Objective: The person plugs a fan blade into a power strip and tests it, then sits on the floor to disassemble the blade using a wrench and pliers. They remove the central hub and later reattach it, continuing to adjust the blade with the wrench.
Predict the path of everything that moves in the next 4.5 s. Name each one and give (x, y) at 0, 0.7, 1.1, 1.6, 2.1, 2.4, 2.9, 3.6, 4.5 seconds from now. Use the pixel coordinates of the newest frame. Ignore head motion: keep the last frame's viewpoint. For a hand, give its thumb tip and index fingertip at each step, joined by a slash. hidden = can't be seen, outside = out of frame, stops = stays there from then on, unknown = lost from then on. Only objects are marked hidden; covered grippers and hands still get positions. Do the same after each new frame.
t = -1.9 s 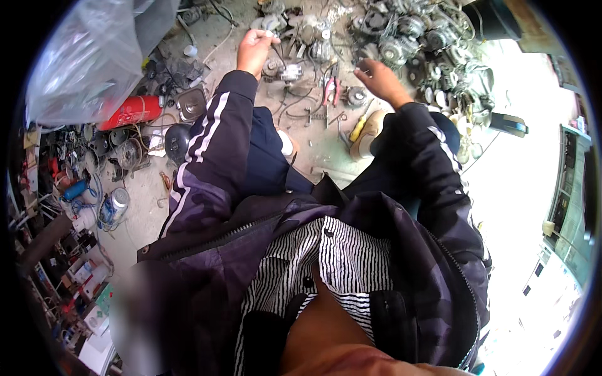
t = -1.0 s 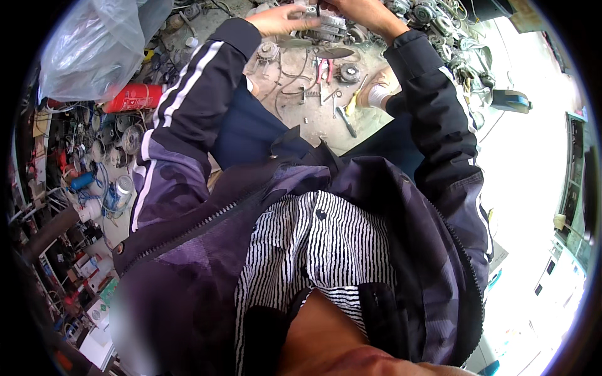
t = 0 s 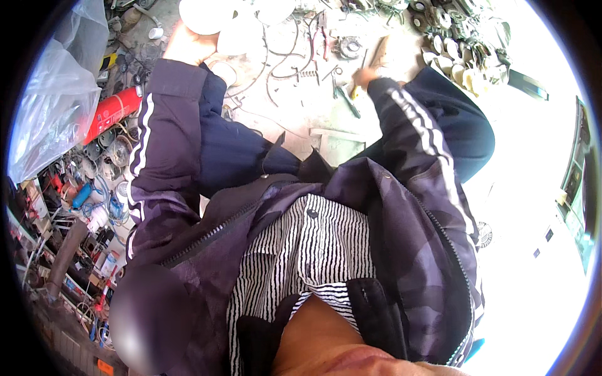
white five-blade fan propeller: (240, 11) (224, 4) outside (241, 8) outside outside outside outside outside
round silver fan motor: hidden hidden hidden (213, 8) outside hidden hidden hidden hidden
small steel wrench: hidden hidden hidden (319, 84) (326, 10) hidden outside outside outside
left hand: (176, 18)/(194, 6) outside outside (209, 4)/(201, 11) outside outside outside outside outside
right hand: (332, 76)/(335, 76) (319, 97)/(324, 95) (315, 95)/(323, 90) (312, 94)/(322, 91) (322, 12)/(318, 19) outside outside outside outside

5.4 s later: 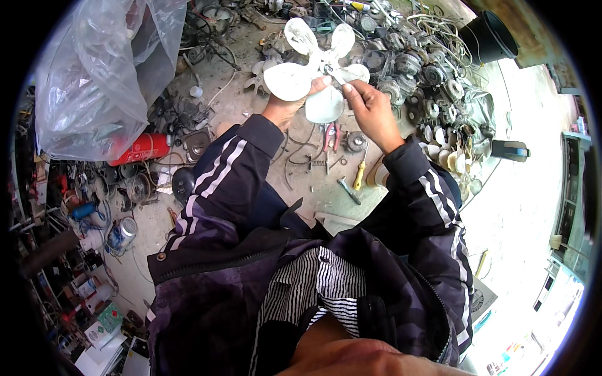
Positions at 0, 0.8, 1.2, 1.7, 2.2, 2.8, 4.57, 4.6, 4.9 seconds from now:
white five-blade fan propeller: (320, 66) (320, 63) (320, 64) (320, 69) (322, 78) (318, 67) (321, 75) (322, 76) (328, 92)
small steel wrench: (339, 78) (337, 78) (336, 80) (336, 83) (346, 85) (337, 83) (340, 86) (341, 86) (348, 95)
left hand: (330, 81)/(322, 75) (329, 81)/(319, 76) (329, 80)/(319, 76) (327, 88)/(319, 81) (326, 91)/(318, 81) (324, 79)/(320, 72) (327, 87)/(323, 79) (328, 89)/(323, 81) (330, 103)/(324, 92)
right hand: (345, 89)/(344, 93) (348, 90)/(339, 98) (347, 91)/(341, 105) (345, 94)/(343, 106) (364, 90)/(360, 100) (350, 94)/(343, 105) (351, 95)/(347, 106) (352, 95)/(349, 106) (365, 95)/(368, 98)

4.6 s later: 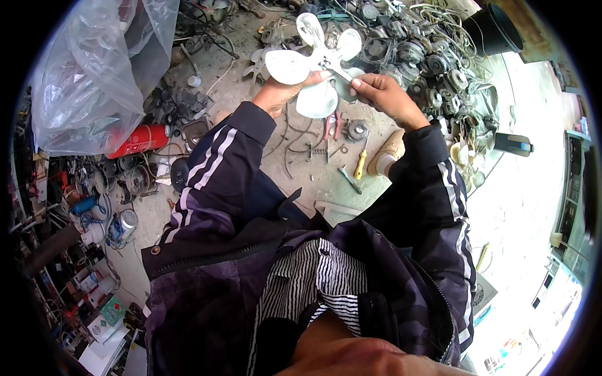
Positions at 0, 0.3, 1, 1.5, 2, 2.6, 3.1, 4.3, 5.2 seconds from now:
white five-blade fan propeller: (321, 61) (328, 78) (318, 54) (319, 56) (319, 57) (330, 79) (319, 55) (322, 67) (323, 61)
small steel wrench: (341, 72) (348, 81) (338, 68) (335, 72) (340, 67) (352, 80) (339, 69) (345, 76) (336, 75)
left hand: (327, 74)/(323, 67) (329, 89)/(323, 78) (323, 64)/(322, 58) (324, 67)/(321, 60) (326, 71)/(322, 63) (334, 92)/(325, 79) (322, 65)/(322, 61) (328, 83)/(325, 77) (326, 73)/(324, 65)
right hand: (353, 82)/(350, 93) (366, 81)/(370, 85) (352, 79)/(345, 90) (346, 84)/(338, 90) (354, 77)/(348, 87) (370, 77)/(374, 82) (355, 78)/(347, 87) (360, 83)/(359, 94) (347, 84)/(344, 97)

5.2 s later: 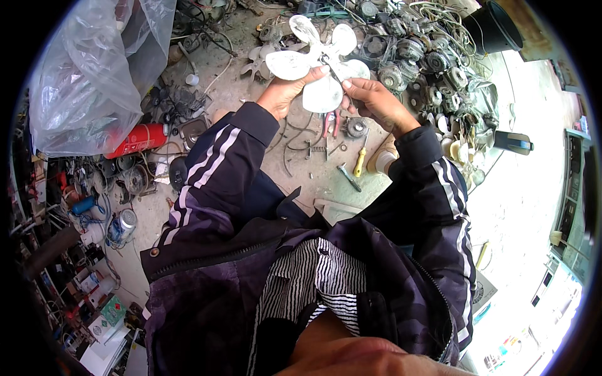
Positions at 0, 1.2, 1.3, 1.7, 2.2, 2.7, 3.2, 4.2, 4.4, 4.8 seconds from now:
white five-blade fan propeller: (322, 58) (321, 54) (320, 56) (325, 59) (320, 51) (327, 67) (329, 60) (333, 66) stops
small steel wrench: (335, 72) (335, 68) (338, 67) (357, 61) (337, 64) (348, 73) (376, 55) (363, 68) stops
left hand: (325, 71)/(323, 62) (327, 67)/(323, 60) (328, 70)/(323, 63) (327, 70)/(327, 62) (324, 62)/(324, 55) (329, 80)/(323, 69) (334, 72)/(334, 65) (344, 79)/(341, 70) stops
right hand: (346, 82)/(343, 95) (346, 79)/(339, 89) (350, 79)/(345, 89) (369, 67)/(365, 79) (351, 72)/(343, 83) (364, 77)/(362, 80) (363, 66)/(359, 63) (348, 72)/(350, 64) (348, 72)/(350, 64) (349, 73)/(354, 67)

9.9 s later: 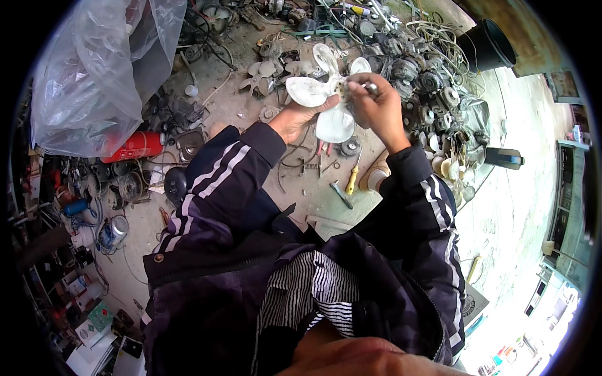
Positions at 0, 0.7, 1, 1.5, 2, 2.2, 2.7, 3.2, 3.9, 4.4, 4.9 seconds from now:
white five-blade fan propeller: (334, 87) (333, 82) (315, 72) (448, 76) (446, 156) hidden hidden hidden hidden hidden hidden
round silver fan motor: hidden hidden hidden (329, 80) (327, 86) (347, 95) (345, 104) (318, 78) (308, 59) (292, 54) (286, 75)
small steel wrench: (370, 87) (404, 73) (390, 80) hidden hidden hidden (397, 83) outside hidden (386, 77) (366, 161)
left hand: (339, 99)/(338, 91) (328, 90)/(331, 83) (306, 78)/(316, 79) (310, 71)/(328, 76) (323, 71)/(339, 77) (347, 105)/(336, 76) (350, 129)/(338, 87) (319, 73)/(319, 73) (306, 55)/(318, 55) (295, 69)/(298, 56) (293, 70)/(294, 63)
right hand: (352, 86)/(353, 83) (391, 72)/(384, 74) (367, 81)/(366, 85) (473, 103)/(467, 104) (468, 141)/(470, 145) (422, 96)/(418, 99) (388, 81)/(380, 84) outside unknown

